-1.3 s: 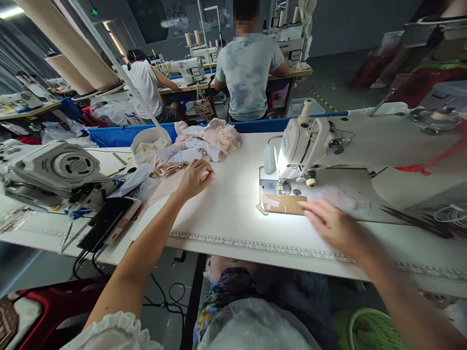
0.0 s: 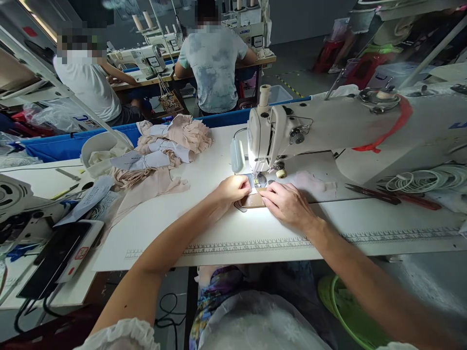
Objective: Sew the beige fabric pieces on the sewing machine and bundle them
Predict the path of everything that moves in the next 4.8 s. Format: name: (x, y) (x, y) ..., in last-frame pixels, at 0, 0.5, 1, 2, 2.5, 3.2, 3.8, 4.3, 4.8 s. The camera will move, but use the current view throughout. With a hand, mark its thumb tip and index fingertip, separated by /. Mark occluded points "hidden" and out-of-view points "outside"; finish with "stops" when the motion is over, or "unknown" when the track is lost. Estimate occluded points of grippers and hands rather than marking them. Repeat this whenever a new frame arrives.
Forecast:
beige fabric piece: (219, 209) (201, 211) (201, 210) (209, 196) (207, 195) (207, 227) (181, 243) (188, 214) (188, 214)
beige fabric piece: hidden hidden hidden hidden hidden hidden (137, 195) (131, 199) (174, 208)
left hand: (246, 191)/(245, 193) (248, 189)/(248, 193) (252, 198)/(253, 193) (250, 192)/(254, 189) (250, 187)/(254, 185) (230, 191)/(226, 198) (197, 201)/(197, 205) (170, 175)/(166, 179) (216, 201)/(210, 206)
right hand: (264, 196)/(261, 199) (258, 196)/(257, 199) (262, 193)/(256, 192) (270, 173)/(273, 184) (275, 176)/(278, 187) (238, 189)/(239, 186) (254, 195)/(253, 201) (261, 193)/(256, 194) (259, 208)/(255, 205)

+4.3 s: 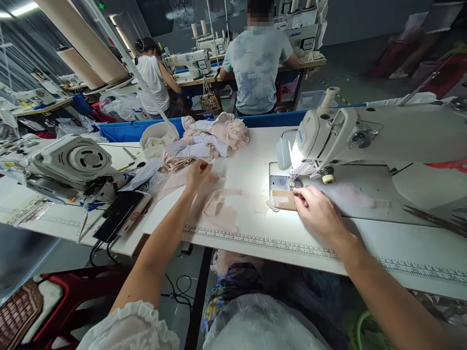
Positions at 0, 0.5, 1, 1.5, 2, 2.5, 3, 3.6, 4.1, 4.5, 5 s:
sheer pale mesh piece: (257, 200) (268, 198) hidden hidden hidden hidden hidden hidden hidden (262, 199) (215, 279)
beige fabric piece: (223, 213) (223, 213) (223, 213) (223, 213) (223, 213) (223, 213) (223, 213) (223, 213) (223, 213) (230, 219) (181, 276)
beige fabric piece: (179, 179) (218, 192) (254, 205) (254, 204) (246, 194) (244, 195) (243, 192) (243, 189) (242, 187) (248, 218) (260, 302)
left hand: (210, 164)/(207, 168) (253, 194)/(245, 199) (287, 192)/(281, 194) (281, 194)/(278, 195) (278, 191)/(277, 195) (283, 206)/(286, 204) (288, 199)/(287, 199) (288, 198)/(288, 197) (283, 187)/(284, 188) (260, 187)/(255, 189) (199, 269)/(189, 269)
right hand: (298, 197)/(291, 197) (295, 210)/(289, 207) (291, 201)/(293, 205) (300, 200)/(293, 199) (295, 203)/(288, 201) (303, 198)/(293, 195) (313, 195)/(302, 193) (312, 180)/(312, 193) (313, 187)/(309, 195) (244, 252)/(249, 211) (277, 277)/(272, 284)

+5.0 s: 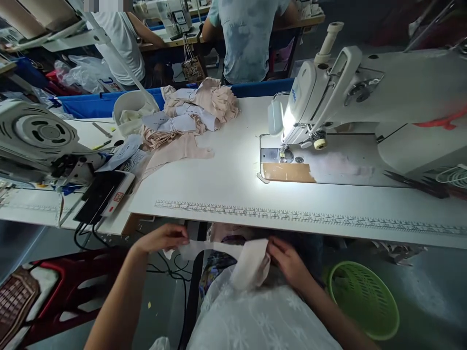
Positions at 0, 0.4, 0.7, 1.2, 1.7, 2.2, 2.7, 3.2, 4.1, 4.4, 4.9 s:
sheer pale mesh piece: hidden hidden (344, 163) (337, 165) (286, 169) (272, 170) (272, 170) hidden hidden hidden hidden
beige fabric piece: (175, 152) (175, 152) (175, 152) (175, 152) (175, 152) (162, 155) (162, 155) (230, 182) (232, 182) (232, 183) (224, 177)
left hand: (191, 242)/(182, 243) (221, 232)/(216, 233) (259, 264)/(270, 261) (330, 161)/(329, 156) (277, 163)/(273, 167) (207, 154)/(207, 155) (205, 144)/(204, 147) (275, 164)/(270, 166) (268, 164)/(266, 167) (267, 164)/(265, 167) (274, 177)/(276, 174)
right hand: (266, 241)/(261, 248) (266, 235)/(270, 241) (341, 183)/(332, 189) (339, 155)/(340, 158) (338, 158)/(340, 161) (351, 158)/(347, 160) (318, 173)/(309, 170) (277, 178)/(278, 179) (290, 171)/(283, 174) (283, 174)/(278, 174) (283, 173)/(278, 175)

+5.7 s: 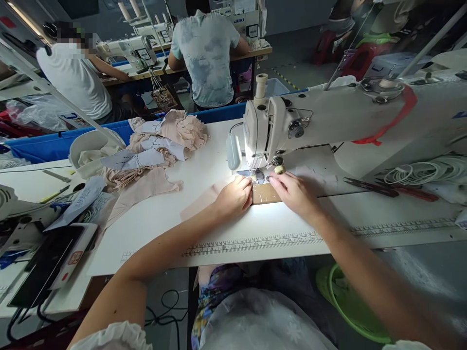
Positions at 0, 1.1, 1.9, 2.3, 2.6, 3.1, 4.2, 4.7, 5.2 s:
sheer pale mesh piece: hidden (243, 190) (225, 198) (228, 199) (229, 199) (229, 199) (206, 186) stops
beige fabric piece: (202, 202) (211, 211) (173, 231) (177, 229) stops
beige fabric piece: hidden hidden (125, 201) (112, 206) (116, 205) (118, 211) (226, 212) (226, 212) (199, 207)
left hand: (250, 190)/(252, 189) (230, 179)/(230, 185) (199, 195)/(195, 198) (175, 190)/(174, 192) (171, 187)/(173, 192) (173, 191)/(170, 195) (245, 189)/(243, 192) (246, 188)/(244, 192) (250, 204)/(257, 198)
right hand: (270, 178)/(267, 181) (259, 191)/(255, 191) (242, 194)/(244, 198) (260, 191)/(262, 196) (262, 191)/(262, 196) (262, 194)/(250, 194) (271, 196)/(260, 199) (267, 197)/(254, 195) (264, 197)/(254, 196)

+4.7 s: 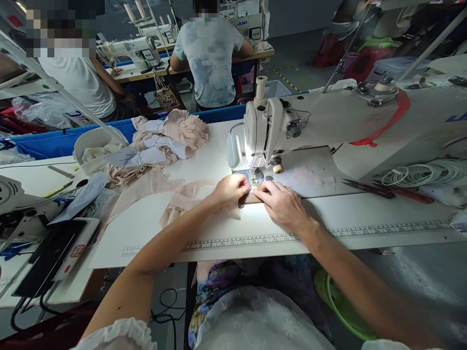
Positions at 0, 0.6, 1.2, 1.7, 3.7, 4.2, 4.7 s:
beige fabric piece: (225, 209) (200, 203) (197, 202) (199, 199) hidden hidden hidden
left hand: (246, 188)/(244, 191) (249, 203)/(256, 197) (252, 193)/(250, 194) (253, 193)/(250, 194) (204, 263)/(199, 268) (294, 222)/(306, 221) (298, 168)/(295, 171)
right hand: (265, 196)/(254, 194) (263, 196)/(253, 195) (279, 186)/(264, 181) (271, 177)/(267, 181) (256, 262)/(258, 266) (312, 176)/(317, 178) (315, 178)/(311, 176)

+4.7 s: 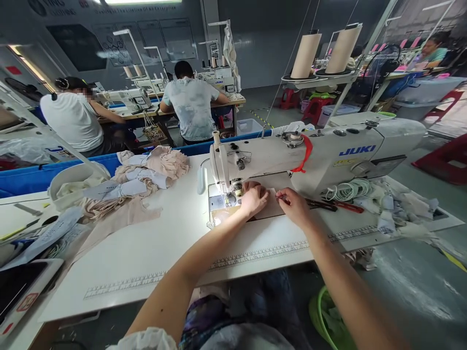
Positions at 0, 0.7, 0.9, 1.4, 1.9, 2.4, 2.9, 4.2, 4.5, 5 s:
sheer pale mesh piece: (271, 201) (216, 218) (217, 222) (217, 222) (213, 223) hidden hidden hidden hidden hidden
beige fabric piece: (117, 220) (117, 220) (117, 220) (102, 229) (178, 231) (190, 233) (188, 239) (177, 239) (176, 242) (179, 232)
left hand: (264, 191)/(263, 194) (197, 213)/(198, 215) (167, 213)/(170, 215) (154, 208)/(150, 211) (202, 216)/(198, 220) (222, 210)/(220, 213) (220, 212)/(216, 215) (221, 210)/(220, 213) (225, 225)/(228, 221) (224, 213)/(227, 210)
right hand: (278, 199)/(275, 197) (271, 201)/(274, 202) (274, 199)/(274, 199) (257, 212)/(252, 211) (219, 226)/(221, 220) (224, 221)/(228, 221) (225, 221)/(226, 219) (231, 218)/(231, 220) (232, 219)/(228, 217) (241, 207)/(236, 204)

